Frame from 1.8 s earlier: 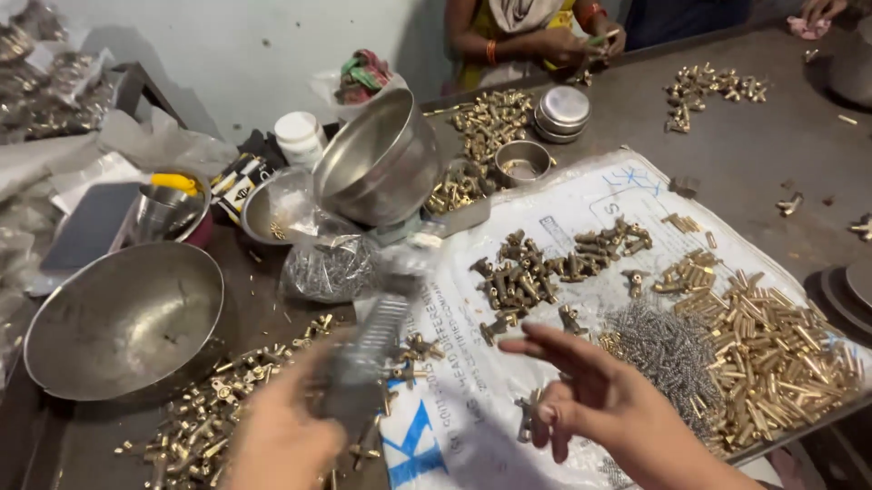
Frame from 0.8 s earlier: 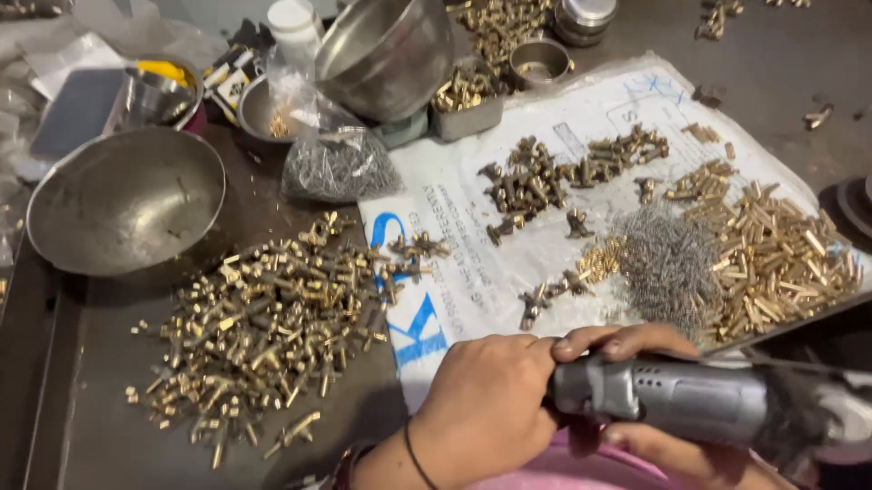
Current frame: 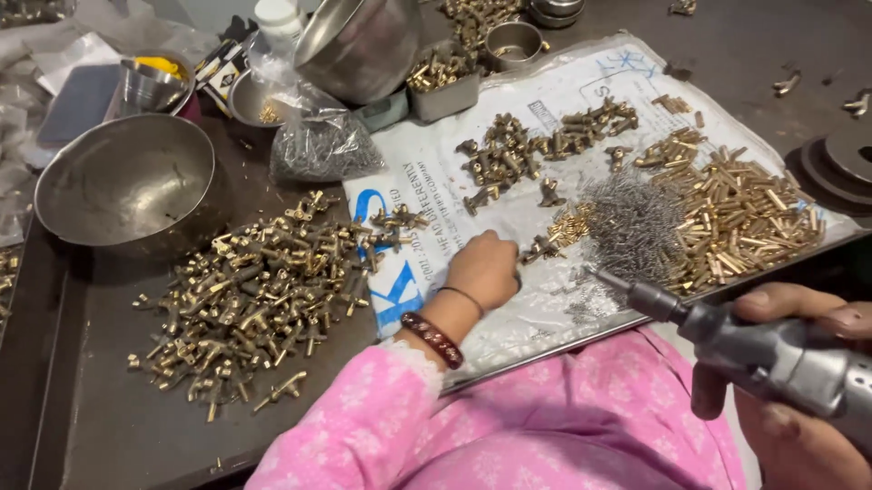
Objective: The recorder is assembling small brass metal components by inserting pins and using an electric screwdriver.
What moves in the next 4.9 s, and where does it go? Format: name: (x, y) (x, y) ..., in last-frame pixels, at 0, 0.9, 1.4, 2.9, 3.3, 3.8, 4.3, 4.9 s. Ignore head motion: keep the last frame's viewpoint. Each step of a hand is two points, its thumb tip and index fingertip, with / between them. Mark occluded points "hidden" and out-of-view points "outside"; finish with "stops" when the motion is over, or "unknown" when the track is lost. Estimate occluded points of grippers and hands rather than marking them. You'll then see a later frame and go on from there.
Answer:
silver electric screwdriver: (790, 367) (696, 292) (711, 295) (764, 261) (687, 279) (657, 293) (618, 272) (578, 231)
brass T-shaped fitting: hidden (512, 315) (515, 324) (537, 273) stops
brass T-shaped fitting: (541, 249) (541, 249) (541, 249) (502, 213) (531, 302) (507, 310) (511, 310) (518, 327)
left hand: (508, 275)/(508, 264) (516, 264)/(542, 310) (511, 271)/(546, 301) (502, 224)/(527, 198) (526, 271)/(540, 283) (512, 265)/(529, 291) (512, 264)/(537, 301) (532, 283)/(549, 310)
right hand: (765, 403)/(830, 316) (641, 404)/(665, 345) (691, 352)/(668, 300) (635, 401)/(646, 343) (645, 382)/(666, 323) (630, 389)/(651, 329) (613, 405)/(633, 350) (646, 433)/(629, 390)

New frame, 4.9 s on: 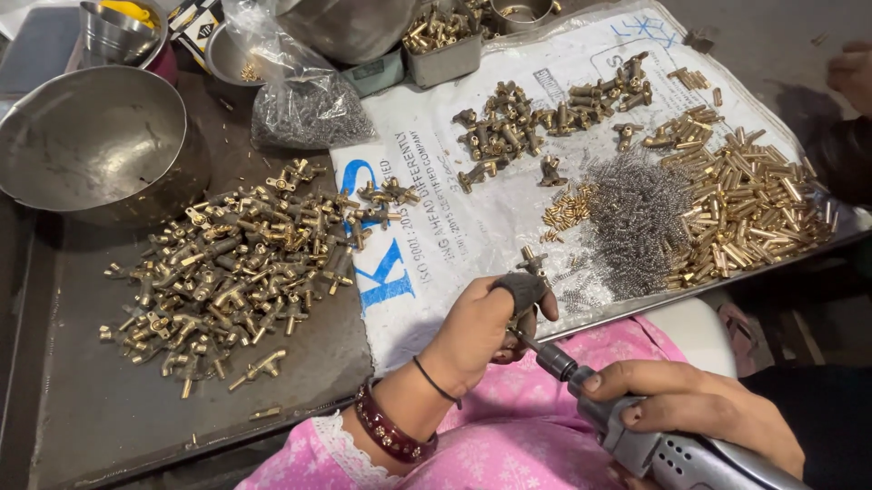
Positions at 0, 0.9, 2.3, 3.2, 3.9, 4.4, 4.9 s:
silver electric screwdriver: hidden (700, 361) hidden hidden outside hidden hidden
brass T-shaped fitting: (514, 328) (525, 293) stops
brass T-shaped fitting: hidden hidden hidden hidden (501, 238) (521, 248) (516, 242)
left hand: (532, 284)/(548, 316) (583, 389)/(601, 362) (287, 220)/(295, 178) (515, 271)/(522, 241) (519, 251)/(530, 227) (515, 270)/(530, 236) (520, 255)/(515, 233)
right hand: (647, 467)/(633, 420) (711, 391)/(650, 320) (579, 329)/(564, 309) (565, 197)/(563, 179) (575, 192)/(569, 180) (586, 213)/(582, 197) (566, 236)/(556, 219)

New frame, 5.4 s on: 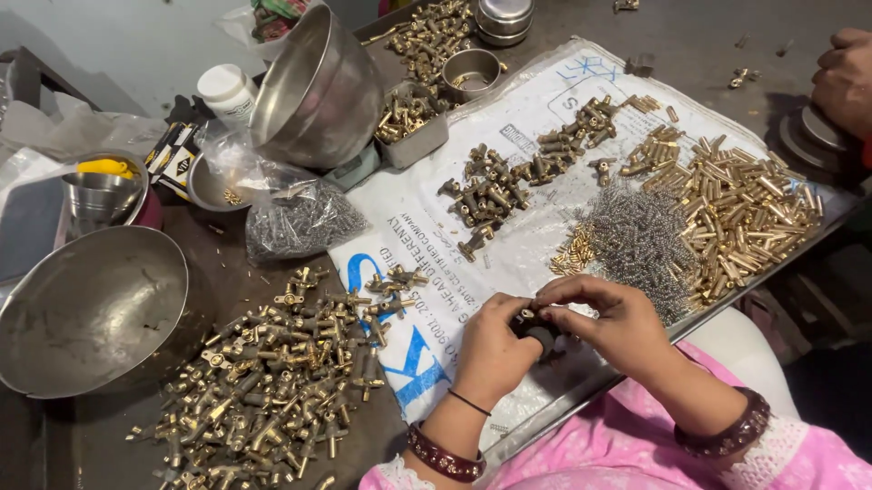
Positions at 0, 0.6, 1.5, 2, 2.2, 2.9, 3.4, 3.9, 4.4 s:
brass T-shaped fitting: (526, 316) (504, 302) (531, 326) (521, 324) (515, 323) (503, 314) (509, 331) hidden hidden
brass T-shaped fitting: (471, 245) (471, 245) (471, 245) (471, 245) (471, 245) (471, 245) (471, 245) (467, 249) (457, 290)
left hand: (536, 335)/(533, 304) (518, 313)/(515, 289) (531, 349)/(541, 321) (539, 332)/(553, 340) (515, 298)/(531, 324) (492, 280)/(519, 320) (495, 289)/(518, 323) (528, 327)/(541, 342) (484, 306)/(473, 276)
right hand: (555, 314)/(548, 302) (707, 212)/(710, 199) (557, 304)/(541, 304) (550, 334)/(543, 328) (570, 268)/(562, 259) (548, 273)/(540, 263) (524, 323)/(523, 308) (496, 252)/(480, 233) (484, 249)/(472, 229)

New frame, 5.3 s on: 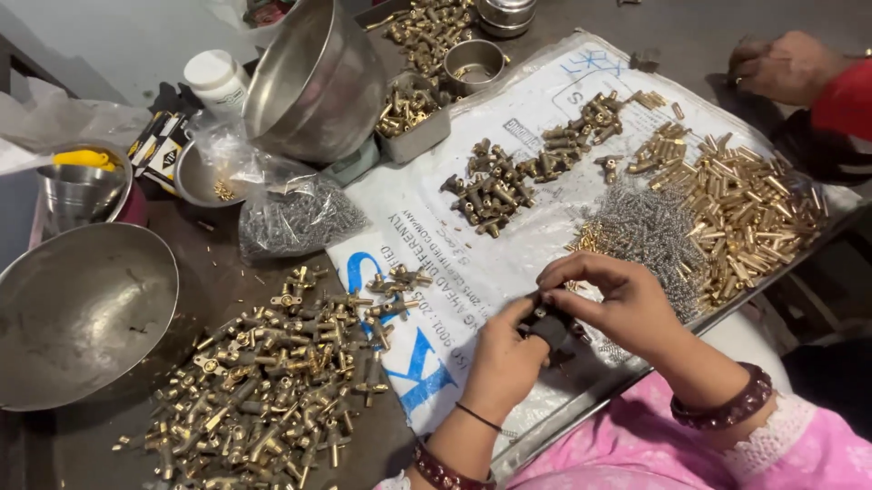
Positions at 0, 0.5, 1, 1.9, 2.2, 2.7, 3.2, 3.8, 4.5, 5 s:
brass T-shaped fitting: (534, 314) (507, 310) (480, 292) (513, 326) (524, 337) (534, 347) hidden hidden hidden hidden
small brass pin: hidden hidden hidden hidden (553, 305) (544, 325) hidden hidden hidden hidden
left hand: (541, 336)/(549, 307) (536, 324)/(543, 296) (496, 311)/(502, 275) (501, 332)/(525, 312) (530, 359)/(545, 331) (530, 378)/(546, 343) (536, 358)/(547, 357) (510, 329)/(527, 351) (499, 318)/(525, 353) (488, 308)/(516, 340)
right hand: (552, 302)/(546, 291) (559, 304)/(550, 298) (557, 406)/(547, 390) (702, 221)/(714, 213) (577, 294)/(562, 278) (558, 315)/(545, 306) (552, 344)/(542, 315) (564, 270)/(561, 259) (565, 275)/(563, 262) (530, 347)/(528, 333)

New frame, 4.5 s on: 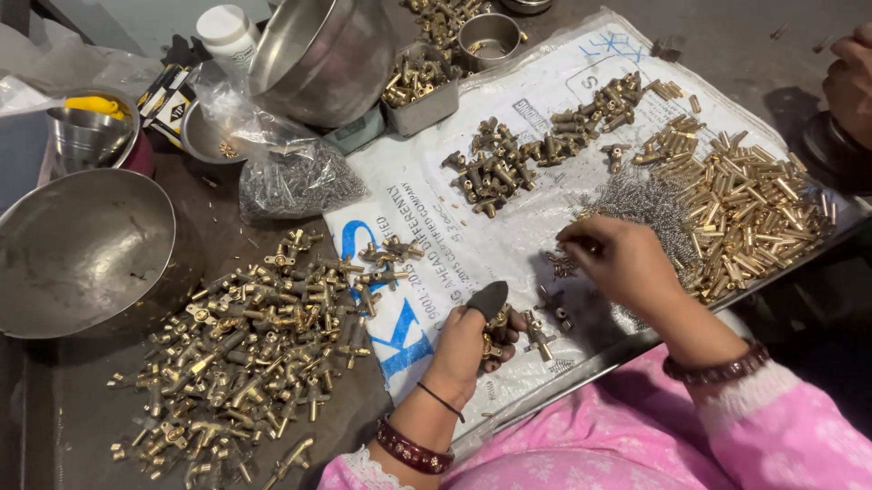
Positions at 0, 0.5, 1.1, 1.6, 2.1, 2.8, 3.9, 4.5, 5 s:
brass T-shaped fitting: (556, 308) (556, 308) (556, 308) (556, 308) (556, 308) (581, 294) (580, 297) hidden hidden
left hand: (497, 288)/(519, 324) (487, 276)/(511, 311) (496, 292)/(514, 305) (481, 283)/(498, 305) (475, 283)/(491, 294) (503, 313)/(519, 306) (455, 268)/(496, 283) (471, 280)/(504, 294) (478, 288)/(506, 295)
right hand: (568, 253)/(567, 241) (524, 317)/(523, 303) (522, 322)/(523, 307) (536, 323)/(534, 311) (538, 381)/(531, 373) (608, 293)/(600, 272) (583, 297)/(586, 280) (774, 221)/(783, 209) (679, 169)/(675, 150)

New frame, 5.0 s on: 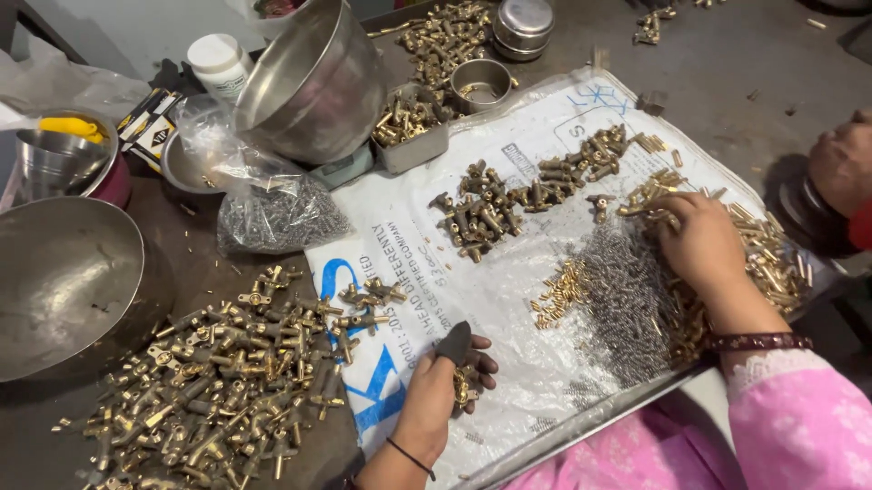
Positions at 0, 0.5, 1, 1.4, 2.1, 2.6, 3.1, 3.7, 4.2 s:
bunch of brass fittings: (579, 165) (579, 165) (560, 187) (518, 223) (509, 299) stops
left hand: (455, 339)/(484, 347) (449, 339)/(474, 353) (452, 355)/(476, 373) (453, 332)/(477, 347) (434, 323)/(462, 330) (455, 358)/(467, 339) (447, 346)/(451, 325) (489, 377)/(493, 346) (488, 371)/(494, 343)
right hand: (660, 225)/(656, 206) (617, 199)/(617, 182) (576, 142)/(572, 139) (522, 192)/(508, 196) (553, 288)/(540, 280) (529, 350)/(532, 324) (495, 385)/(493, 371) (520, 363)/(515, 349) (608, 308)/(597, 287)

